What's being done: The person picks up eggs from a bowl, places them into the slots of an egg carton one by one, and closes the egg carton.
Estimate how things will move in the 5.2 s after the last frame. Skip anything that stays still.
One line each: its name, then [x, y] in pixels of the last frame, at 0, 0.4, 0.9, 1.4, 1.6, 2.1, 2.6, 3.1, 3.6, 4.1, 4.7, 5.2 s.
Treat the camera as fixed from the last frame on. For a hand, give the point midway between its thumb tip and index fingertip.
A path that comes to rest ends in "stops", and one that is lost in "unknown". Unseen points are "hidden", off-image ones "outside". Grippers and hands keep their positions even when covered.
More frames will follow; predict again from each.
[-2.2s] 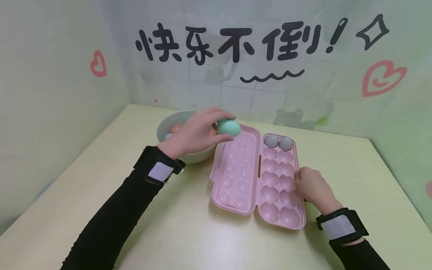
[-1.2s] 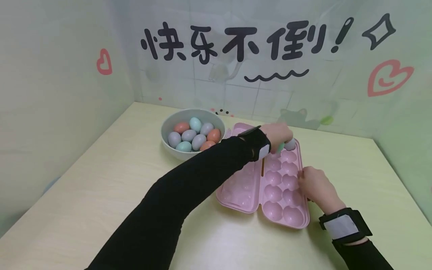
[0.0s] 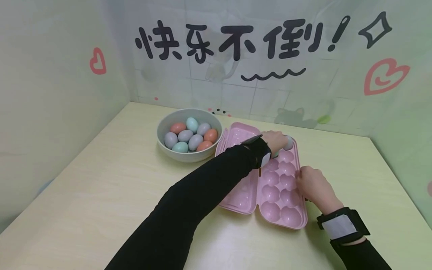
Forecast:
left hand: [275, 149] [274, 149] [275, 149] [273, 148] [273, 142] [235, 120] [200, 133] [202, 141] [205, 142] [204, 146] stops

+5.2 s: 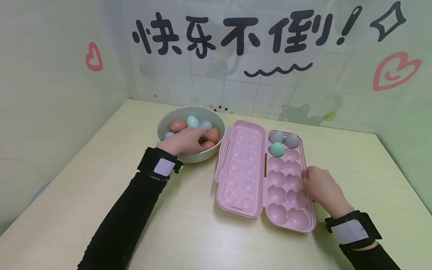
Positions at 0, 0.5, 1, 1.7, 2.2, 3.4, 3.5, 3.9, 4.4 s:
brown egg: [207, 146] [209, 145] [208, 144] [209, 133] [208, 118] [227, 127] [229, 128] [238, 136] [251, 138]
left hand: [206, 147] [206, 146] [206, 146] [207, 134] [209, 117] [227, 125] [230, 126] [238, 134] [249, 136]

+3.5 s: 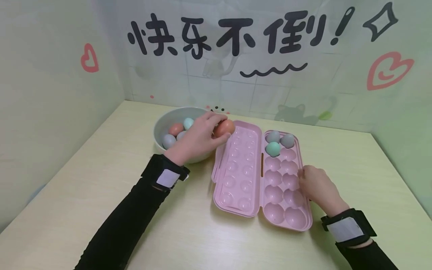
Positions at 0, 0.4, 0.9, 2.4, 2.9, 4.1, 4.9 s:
brown egg: [225, 128] [234, 136] [247, 138] [294, 150] [292, 154] stops
left hand: [226, 126] [234, 134] [245, 136] [288, 150] stops

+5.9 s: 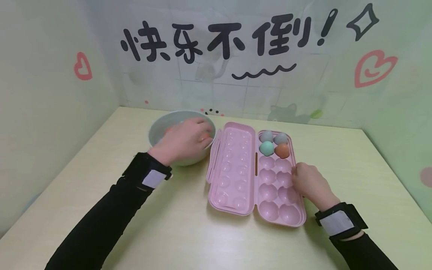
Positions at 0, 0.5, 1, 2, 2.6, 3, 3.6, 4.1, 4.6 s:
teal egg: [178, 152] [178, 152] [178, 152] [180, 150] [180, 149] [180, 147] [181, 144] [181, 138] [184, 134]
left hand: [209, 136] [179, 141] [179, 145] [180, 152] [183, 150] [183, 148] [185, 145] [186, 142] [189, 134]

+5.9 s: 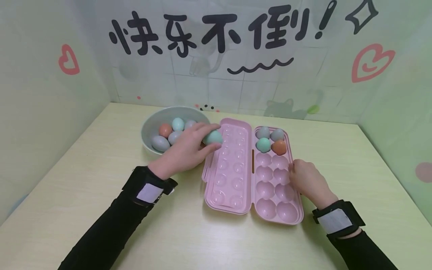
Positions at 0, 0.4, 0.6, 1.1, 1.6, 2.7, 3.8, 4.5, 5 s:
teal egg: [213, 138] [214, 139] [216, 145] [233, 143] [251, 142] [268, 148] hidden [267, 160] [267, 160]
left hand: [217, 136] [220, 139] [223, 145] [239, 144] [255, 143] [270, 149] unknown

